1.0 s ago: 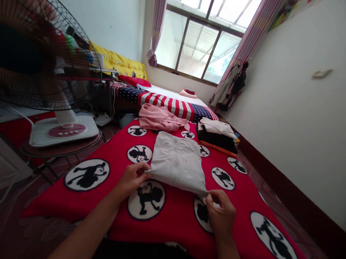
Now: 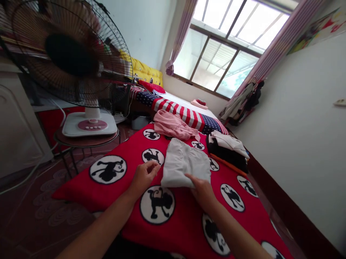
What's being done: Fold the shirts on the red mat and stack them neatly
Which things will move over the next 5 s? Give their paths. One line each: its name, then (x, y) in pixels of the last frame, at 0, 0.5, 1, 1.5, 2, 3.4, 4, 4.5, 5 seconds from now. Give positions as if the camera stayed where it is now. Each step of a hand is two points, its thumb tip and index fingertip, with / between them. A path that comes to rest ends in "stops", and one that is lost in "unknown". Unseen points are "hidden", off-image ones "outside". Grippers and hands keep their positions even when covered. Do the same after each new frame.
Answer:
light gray zip-up shirt: (185, 165) (198, 133) (194, 184) (197, 183) (197, 182) (195, 188) (193, 189) (194, 187) (196, 183)
left hand: (160, 166)/(160, 169) (151, 159)/(152, 161) (151, 159)/(151, 160) (172, 171)/(172, 168) (167, 172)/(173, 176) (174, 157)/(180, 155) (175, 150)/(173, 150) (175, 148)/(170, 149) (174, 155)/(169, 149)
right hand: (192, 186)/(184, 174) (228, 110)/(226, 117) (223, 185)/(223, 188) (200, 184)/(198, 178) (198, 183)/(191, 181) (191, 158)/(188, 161) (195, 162)/(192, 160) (193, 163)/(190, 160) (198, 163)/(196, 159)

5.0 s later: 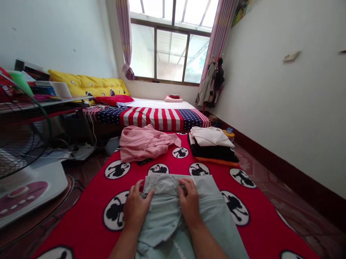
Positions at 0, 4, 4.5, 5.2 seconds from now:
light gray zip-up shirt: (187, 217) (212, 136) (204, 132) (210, 136)
left hand: (151, 188)/(143, 181) (184, 170)/(184, 168) stops
right hand: (182, 187)/(178, 182) (235, 132)/(231, 136) (211, 131)/(206, 130) (220, 130)/(220, 128)

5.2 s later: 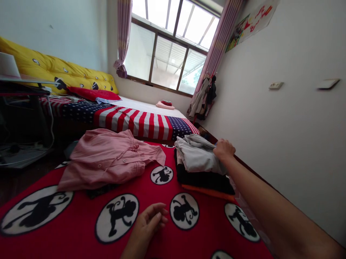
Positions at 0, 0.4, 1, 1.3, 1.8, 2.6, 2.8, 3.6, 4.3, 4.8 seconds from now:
pink shirt: (109, 158) (109, 158) (109, 158) (109, 158) (109, 158) (111, 160) (108, 202) (91, 243) stops
left hand: (165, 212)/(165, 207) (165, 212)/(166, 207) (165, 212)/(166, 206) (161, 207)/(161, 199) (154, 218)/(157, 208) (121, 174)/(126, 169) (136, 248)/(144, 241) outside outside outside
right hand: (216, 149)/(215, 146) (207, 138)/(213, 135) (204, 147)/(202, 147) (168, 229)/(167, 206) outside/(156, 236) outside/(156, 235) outside/(161, 232) outside outside outside

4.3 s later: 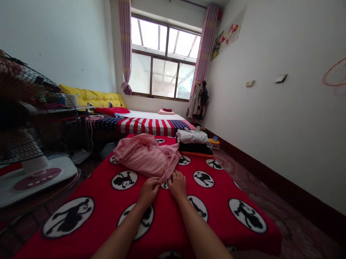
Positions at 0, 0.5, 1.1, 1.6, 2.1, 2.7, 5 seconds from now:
pink shirt: (147, 156) (147, 156) (147, 156) (147, 156) (151, 171) (157, 174) (162, 187)
left hand: (158, 184)/(162, 184) (159, 184)/(163, 184) (158, 185)/(162, 183) (158, 179)/(162, 179) (163, 185)/(166, 175) (155, 160)/(153, 156) (171, 211)/(164, 215)
right hand: (171, 179)/(171, 173) (170, 179)/(171, 173) (170, 179)/(171, 173) (175, 174)/(176, 169) (175, 174)/(177, 171) (180, 173)/(180, 171) (174, 175)/(183, 168)

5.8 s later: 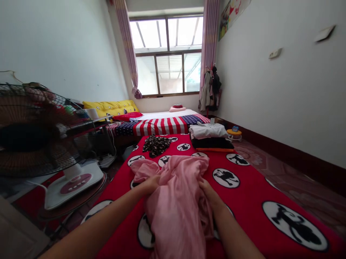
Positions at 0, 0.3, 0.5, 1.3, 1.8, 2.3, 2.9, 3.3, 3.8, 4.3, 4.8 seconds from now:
pink shirt: (176, 198) (177, 180) (178, 168) (172, 164) (171, 162) (169, 160) (175, 175) (173, 175) (174, 176) (179, 186) (177, 182)

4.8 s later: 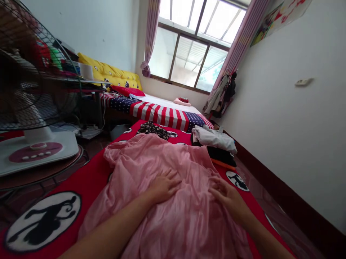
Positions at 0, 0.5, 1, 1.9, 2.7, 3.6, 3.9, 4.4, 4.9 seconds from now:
pink shirt: (168, 191) (156, 176) (157, 188) (156, 193) (164, 184) (165, 186) (165, 183) (162, 176) (164, 176)
left hand: (177, 189)/(182, 181) (177, 206)/(185, 206) (159, 163)/(164, 167) (156, 162)/(156, 164) (176, 172)/(175, 160) (164, 166)/(166, 156) (163, 167)/(166, 158) (159, 137)/(153, 127) (151, 132)/(148, 127)
right hand: (209, 190)/(207, 181) (190, 154)/(189, 146) (182, 197)/(179, 200) (178, 180)/(182, 167) (185, 178)/(190, 169) (185, 160)/(184, 151) (178, 162)/(182, 157) stops

